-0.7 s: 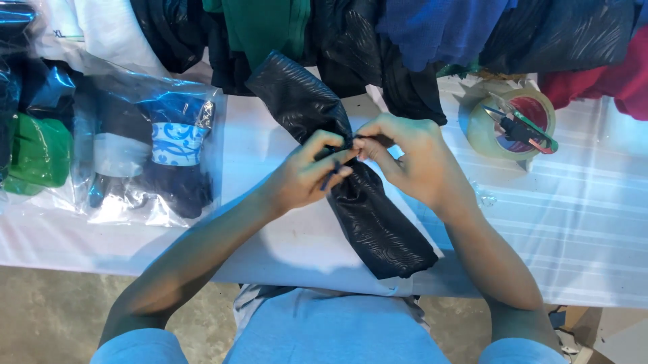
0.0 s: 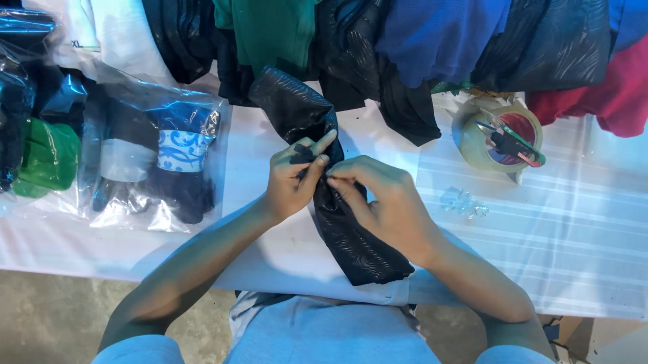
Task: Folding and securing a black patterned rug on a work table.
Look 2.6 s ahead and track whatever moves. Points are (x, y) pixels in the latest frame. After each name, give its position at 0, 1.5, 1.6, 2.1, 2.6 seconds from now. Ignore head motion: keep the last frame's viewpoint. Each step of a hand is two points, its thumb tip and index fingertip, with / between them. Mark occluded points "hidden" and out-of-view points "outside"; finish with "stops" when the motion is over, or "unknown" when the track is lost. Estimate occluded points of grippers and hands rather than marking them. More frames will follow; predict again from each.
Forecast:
thin black fabric tie strip: (322, 170) (340, 173) (343, 173) (343, 168) (347, 168)
left hand: (328, 149)/(338, 155) (336, 175)/(336, 166) (336, 172)/(336, 168) (345, 179)/(330, 184) (343, 189)/(328, 193)
right hand: (335, 179)/(327, 179) (347, 178)/(346, 175) (354, 172)/(347, 169) (351, 157)/(349, 152) (357, 149)/(359, 148)

